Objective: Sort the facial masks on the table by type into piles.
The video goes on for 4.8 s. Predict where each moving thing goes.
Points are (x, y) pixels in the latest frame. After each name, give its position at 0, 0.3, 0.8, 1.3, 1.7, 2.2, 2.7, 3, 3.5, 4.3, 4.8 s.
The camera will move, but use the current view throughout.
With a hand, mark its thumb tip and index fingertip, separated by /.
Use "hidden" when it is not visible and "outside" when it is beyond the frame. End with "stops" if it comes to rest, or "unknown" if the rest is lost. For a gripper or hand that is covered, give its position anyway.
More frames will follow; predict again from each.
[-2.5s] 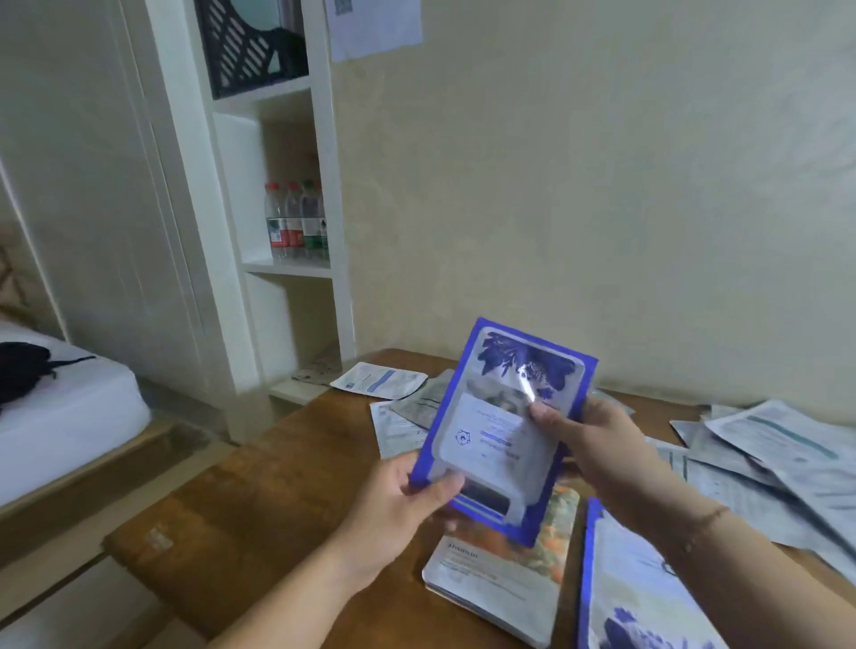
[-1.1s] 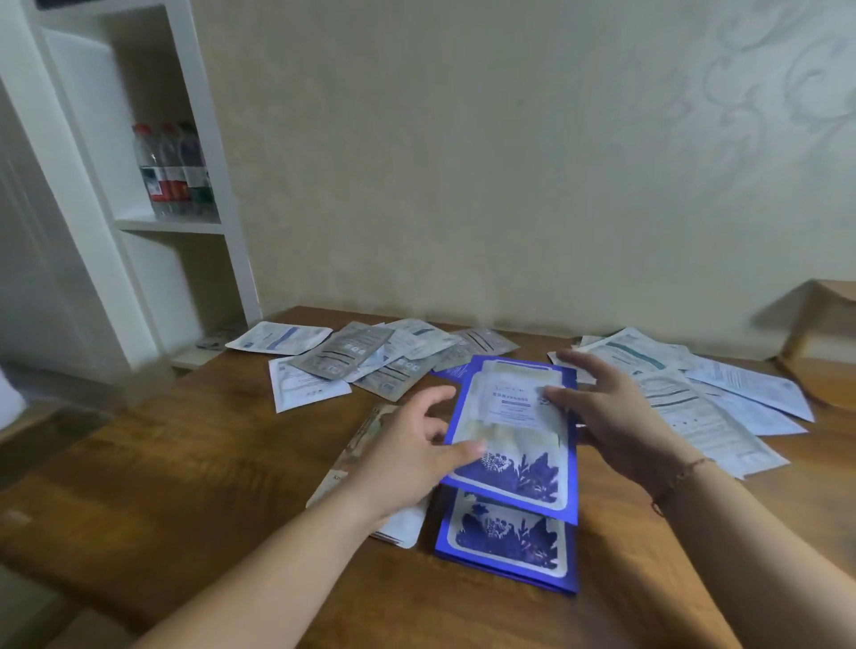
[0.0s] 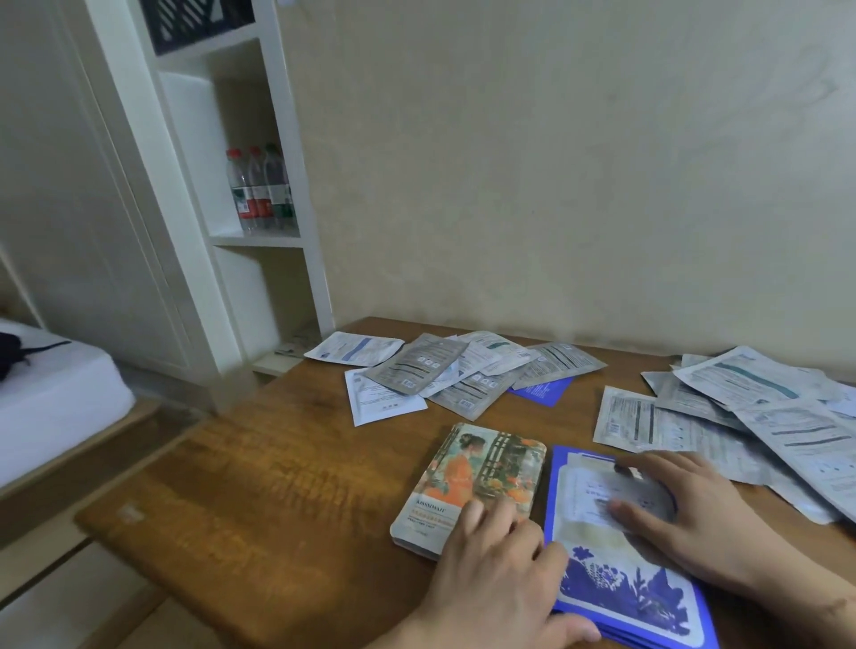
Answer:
blue floral mask packet: (622, 549) (614, 515) stops
blue floral mask packet: (546, 389) (546, 389) (546, 389) (527, 400) (528, 402) (553, 381) (563, 383) (592, 398) (714, 519) (754, 499) (679, 527)
gray foil mask packet: (555, 361) (555, 361) (563, 367) (557, 374) (558, 375) (599, 360) (619, 361) stops
left hand: (604, 640)/(536, 603) (530, 427)/(518, 414) (515, 406)/(506, 386) (513, 406)/(517, 405) (513, 405)/(520, 399) (543, 424)/(539, 410) (552, 404)/(547, 415) (561, 403)/(575, 422) (659, 467)/(694, 469) (767, 499)/outside (636, 550)/(598, 464)
right hand: (616, 497)/(615, 473) (550, 423)/(562, 427) (527, 403)/(535, 403) (582, 417)/(578, 415) (553, 421)/(554, 420) (599, 380)/(605, 388) (590, 429)/(571, 408) (627, 430)/(615, 400) (791, 574)/(752, 525) outside/(750, 624) (722, 494)/(719, 460)

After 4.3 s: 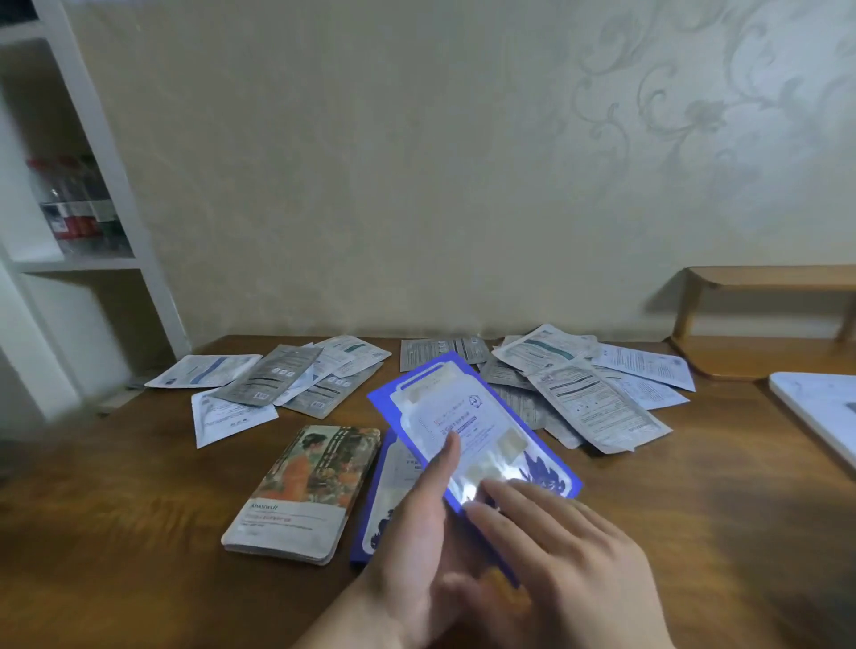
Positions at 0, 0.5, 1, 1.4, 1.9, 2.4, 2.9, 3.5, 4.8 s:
blue floral mask packet: (471, 435) (462, 473) (426, 483) (425, 490) (435, 481) stops
white mask packet with teal label: hidden hidden hidden hidden hidden hidden (579, 424) (568, 425) (587, 386)
large silver mask packet: (598, 404) (598, 404) (598, 404) (598, 404) (614, 400) (715, 423) (728, 426) stops
white mask packet with green stripe: (544, 351) (544, 351) (544, 351) (544, 351) (544, 351) (537, 349) (402, 345) stops
white mask packet with green stripe: hidden hidden hidden hidden hidden hidden (543, 345) (538, 351) (442, 366)
gray foil mask packet: hidden hidden hidden hidden hidden hidden (402, 378) (374, 386) (374, 386)
left hand: (470, 432)/(535, 475) (413, 496)/(388, 434) (391, 566)/(378, 539) (388, 566)/(378, 545) (497, 458)/(486, 427) (597, 423)/(590, 375) (470, 409)/(478, 378) (540, 416)/(552, 363) (561, 360)/(563, 370)
right hand: (454, 547)/(467, 525) (490, 439)/(494, 414) (454, 445)/(466, 420) (422, 496)/(434, 428) (586, 425)/(597, 409) (608, 419)/(611, 388) (590, 364)/(610, 346) (566, 400)/(567, 396) (617, 358)/(624, 342)

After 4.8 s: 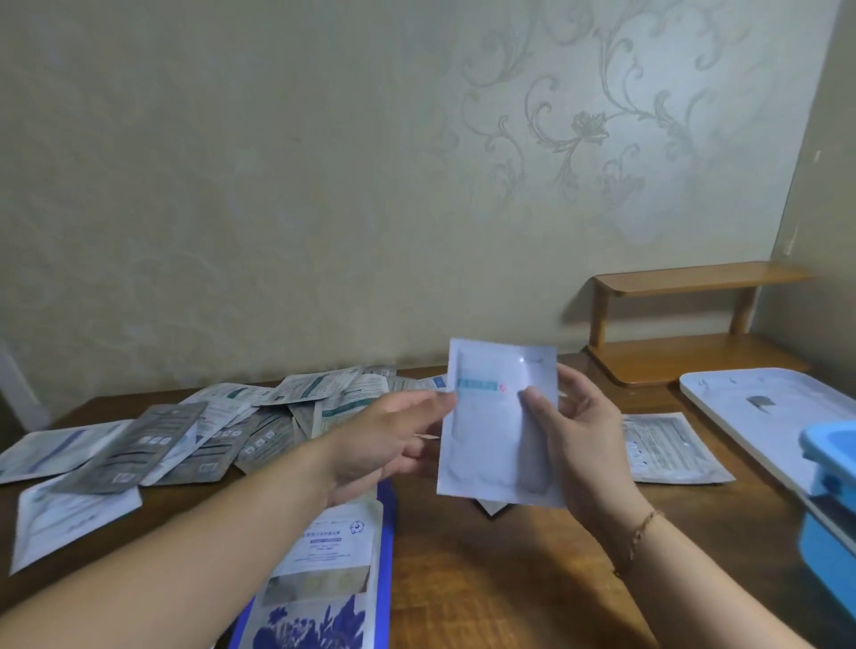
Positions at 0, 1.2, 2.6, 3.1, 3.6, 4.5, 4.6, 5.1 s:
white mask packet with teal label: (500, 422) outside (37, 621) (37, 621) (37, 621) hidden hidden hidden
white mask packet with teal label: hidden (328, 516) (503, 474) (504, 443) (432, 425) outside outside outside
left hand: (463, 401)/(472, 407) outside (443, 470)/(488, 434) (442, 425)/(465, 425) (405, 467)/(411, 482) outside outside outside
right hand: (526, 388)/(532, 368) outside (477, 496)/(504, 434) (536, 460)/(509, 446) (456, 446)/(441, 434) (66, 559)/(95, 530) (40, 574)/(91, 537) (30, 605)/(76, 552)

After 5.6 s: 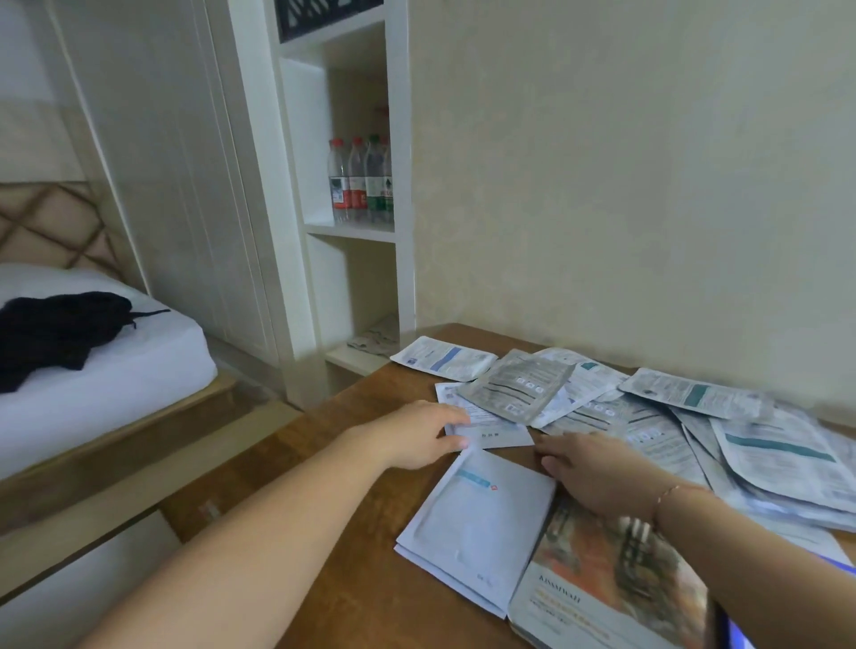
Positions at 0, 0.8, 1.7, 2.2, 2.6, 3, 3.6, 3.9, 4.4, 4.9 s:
white mask packet with teal label: (481, 420) (335, 532) (479, 505) (472, 525) (471, 524) (466, 513) (496, 498) stops
white mask packet with green stripe: (786, 458) (786, 458) (786, 458) (786, 458) (786, 458) (786, 458) (786, 458) (835, 467) outside outside
left hand: (467, 438)/(469, 413) outside/(310, 540) (465, 543)/(437, 461) (463, 571)/(432, 495) (468, 580)/(434, 492) (467, 573)/(434, 485) outside/(808, 502) outside/(820, 439) outside (725, 500)/(705, 429)
right hand: (544, 455)/(531, 462) outside/(313, 552) (502, 440)/(499, 429) (480, 468)/(514, 485) (469, 465)/(495, 469) (464, 463)/(494, 457) outside outside outside outside

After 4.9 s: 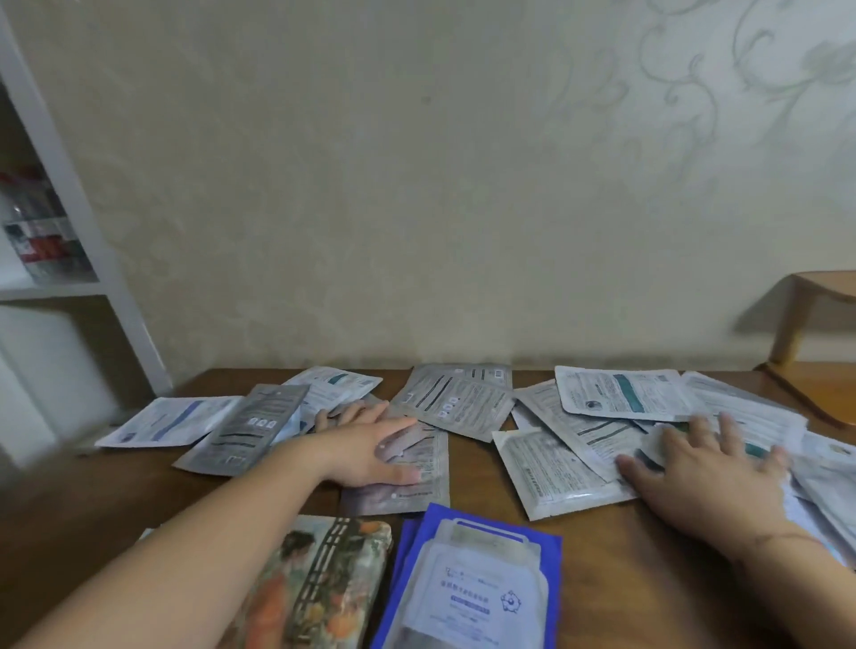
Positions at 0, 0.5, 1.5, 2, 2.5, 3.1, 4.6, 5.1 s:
white mask packet with teal label: hidden hidden (242, 416) (242, 416) (248, 420) (317, 422) (143, 610) hidden
gray foil mask packet: (243, 428) (243, 428) (200, 435) (125, 462) (133, 469) stops
gray foil mask packet: (388, 435) (364, 443) (338, 466) (397, 430) hidden hidden (414, 441) (414, 441)
left hand: (422, 480)/(418, 414) (346, 475)/(340, 415) (256, 492)/(269, 425) (209, 481)/(220, 441) (213, 439)/(227, 439) (264, 465)/(280, 441) outside (443, 626)/(441, 544)
right hand: (617, 452)/(653, 426) (556, 443)/(589, 472) (361, 494)/(342, 465) (366, 431)/(379, 409) (317, 456)/(305, 388) (333, 431)/(329, 427) (126, 579)/(213, 494) (734, 517)/(789, 473)

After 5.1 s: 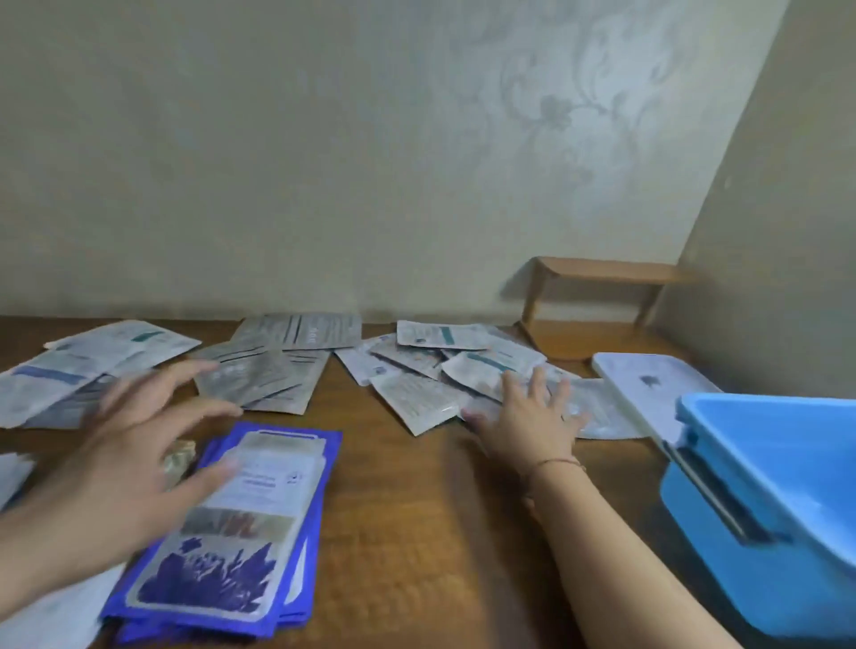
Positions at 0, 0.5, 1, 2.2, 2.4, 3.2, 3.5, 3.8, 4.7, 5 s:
white mask packet with teal label: hidden (494, 416) (494, 416) (496, 421) (512, 616) outside outside (404, 567) outside outside
large silver mask packet: (595, 408) (603, 436) (610, 433) (604, 458) (604, 458) (604, 458) (604, 458) (604, 458) hidden hidden
white mask packet with green stripe: (492, 367) (501, 374) (365, 366) (320, 362) stops
left hand: (227, 483)/(235, 433) (485, 402)/(494, 379) (356, 400)/(356, 369) (399, 451)/(420, 396) (412, 630)/(456, 484) outside outside/(470, 647) (396, 619)/(350, 491) outside outside
right hand: (461, 406)/(500, 380) (477, 430)/(507, 427) (488, 414)/(496, 397) (414, 478)/(428, 456) outside/(404, 611) outside (514, 510)/(500, 447) (439, 456)/(436, 422) outside outside

